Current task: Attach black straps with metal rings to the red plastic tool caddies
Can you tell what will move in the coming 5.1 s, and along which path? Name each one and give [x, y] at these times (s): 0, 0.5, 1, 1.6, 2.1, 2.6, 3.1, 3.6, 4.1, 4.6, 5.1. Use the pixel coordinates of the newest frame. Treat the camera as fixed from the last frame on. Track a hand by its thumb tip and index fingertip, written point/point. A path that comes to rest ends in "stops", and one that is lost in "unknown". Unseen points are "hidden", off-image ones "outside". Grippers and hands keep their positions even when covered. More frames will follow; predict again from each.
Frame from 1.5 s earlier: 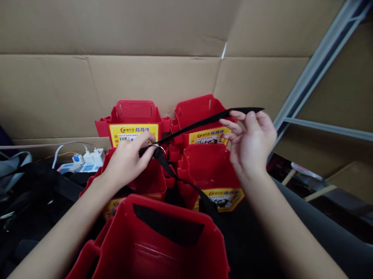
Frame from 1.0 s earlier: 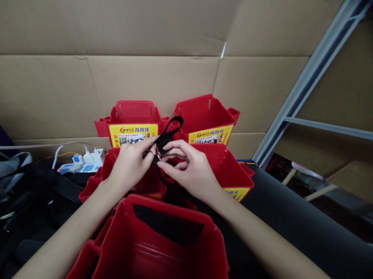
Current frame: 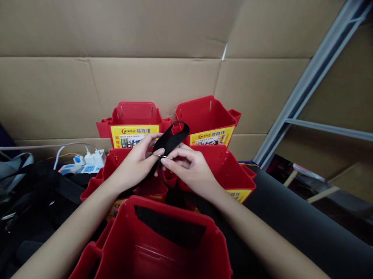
black strap with metal rings: [165, 150] [165, 149] [143, 154] [167, 160] [165, 158] [173, 170] [169, 166] [168, 170] [171, 171] [171, 176] [173, 168]
left hand: [162, 148]/[167, 134] [157, 146]/[161, 140] [129, 135]/[136, 114] [145, 153]/[169, 144] [146, 154]/[168, 144] [157, 161]/[164, 162] [158, 157]/[161, 154] [157, 160]/[159, 156] [158, 158]/[166, 158] [164, 163]/[165, 168] [165, 150]/[162, 155]
right hand: [162, 160]/[167, 165] [167, 161]/[172, 143] [224, 145]/[197, 137] [181, 162]/[175, 145] [249, 113]/[219, 126] [188, 154]/[185, 160] [170, 159]/[172, 168] [167, 159]/[165, 154] [168, 158]/[173, 157] [166, 166]/[170, 165] [162, 177]/[163, 158]

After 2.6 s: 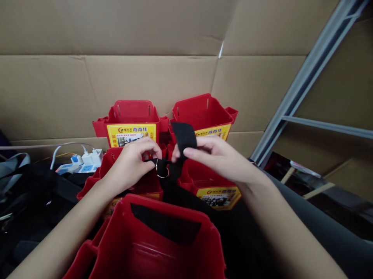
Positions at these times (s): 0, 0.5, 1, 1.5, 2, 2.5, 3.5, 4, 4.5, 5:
black strap with metal rings: [169, 168] [165, 165] [164, 168] [167, 169] [167, 174] [169, 166] [162, 155] [165, 167] [166, 168] [163, 166]
left hand: [154, 159]/[160, 160] [154, 156]/[158, 152] [153, 158]/[155, 154] [154, 156]/[162, 156] [160, 161]/[161, 166] [161, 148]/[158, 153] [113, 149]/[108, 153] [164, 161]/[158, 171] [160, 161]/[165, 170] [157, 160]/[137, 165]
right hand: [183, 152]/[180, 158] [165, 157]/[168, 166] [163, 157]/[161, 152] [164, 157]/[169, 155] [162, 164]/[166, 163] [157, 175]/[158, 156] [168, 159]/[170, 148] [165, 177]/[166, 159] [167, 180]/[172, 161] [170, 173]/[167, 167]

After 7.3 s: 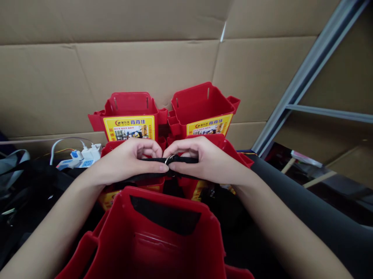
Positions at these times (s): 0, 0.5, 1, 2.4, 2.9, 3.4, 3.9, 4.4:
black strap with metal rings: [170, 162] [170, 163] [165, 150] [164, 77] [178, 212] [170, 198] [149, 225] [157, 216]
red plastic tool caddy: [157, 240] [157, 240] [157, 240] [150, 240] [161, 249] [173, 275] [169, 263] [162, 264]
left hand: [170, 170]/[165, 164] [170, 171]/[160, 179] [152, 153]/[144, 163] [152, 6]/[158, 0] [159, 251]/[189, 240] [157, 245]/[168, 262] unknown
right hand: [170, 165]/[163, 160] [174, 163]/[165, 155] [193, 148]/[192, 150] [154, 146]/[157, 145] [173, 161]/[154, 152] [203, 163]/[178, 151] outside outside/[184, 278]

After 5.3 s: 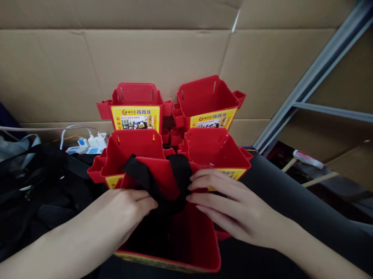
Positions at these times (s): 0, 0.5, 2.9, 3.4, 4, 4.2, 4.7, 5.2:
black strap with metal rings: [164, 194] [247, 126] stops
red plastic tool caddy: [168, 217] [164, 216] [253, 140] stops
left hand: [149, 208]/[161, 216] [120, 248]/[117, 243] [151, 257]/[167, 219] [154, 243]/[167, 205] [147, 225]/[165, 207] [146, 226]/[165, 208] [146, 224]/[164, 208] [144, 225]/[162, 210]
right hand: [204, 205]/[190, 200] [208, 272]/[201, 239] unknown

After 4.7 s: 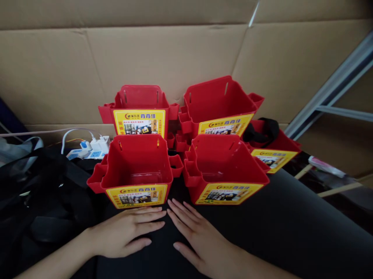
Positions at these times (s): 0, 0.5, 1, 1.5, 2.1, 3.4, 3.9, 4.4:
red plastic tool caddy: [225, 170] [225, 170] [225, 170] [225, 170] [225, 170] hidden hidden [180, 224]
left hand: [147, 241]/[167, 223] [145, 242]/[165, 226] [150, 242]/[171, 222] [146, 245]/[167, 222] [147, 248]/[167, 220] [109, 251]/[131, 243] [71, 178]/[80, 166] [116, 169]/[124, 165]

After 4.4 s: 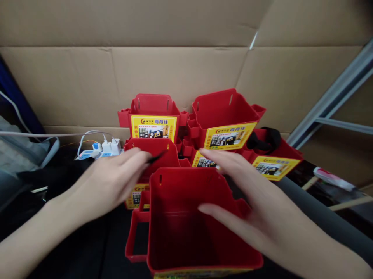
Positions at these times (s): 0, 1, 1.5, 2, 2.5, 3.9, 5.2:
black strap with metal rings: [153, 159] [183, 158] [204, 122] [187, 138] [166, 145] [223, 159] [251, 144]
left hand: [139, 165]/[145, 162] [180, 158]/[178, 165] [144, 134]/[147, 136] unknown
right hand: [210, 200]/[200, 159] [185, 162]/[176, 145] [286, 110]/[287, 107] [219, 139]/[204, 134] [217, 150]/[214, 124] [240, 146]/[253, 160] unknown

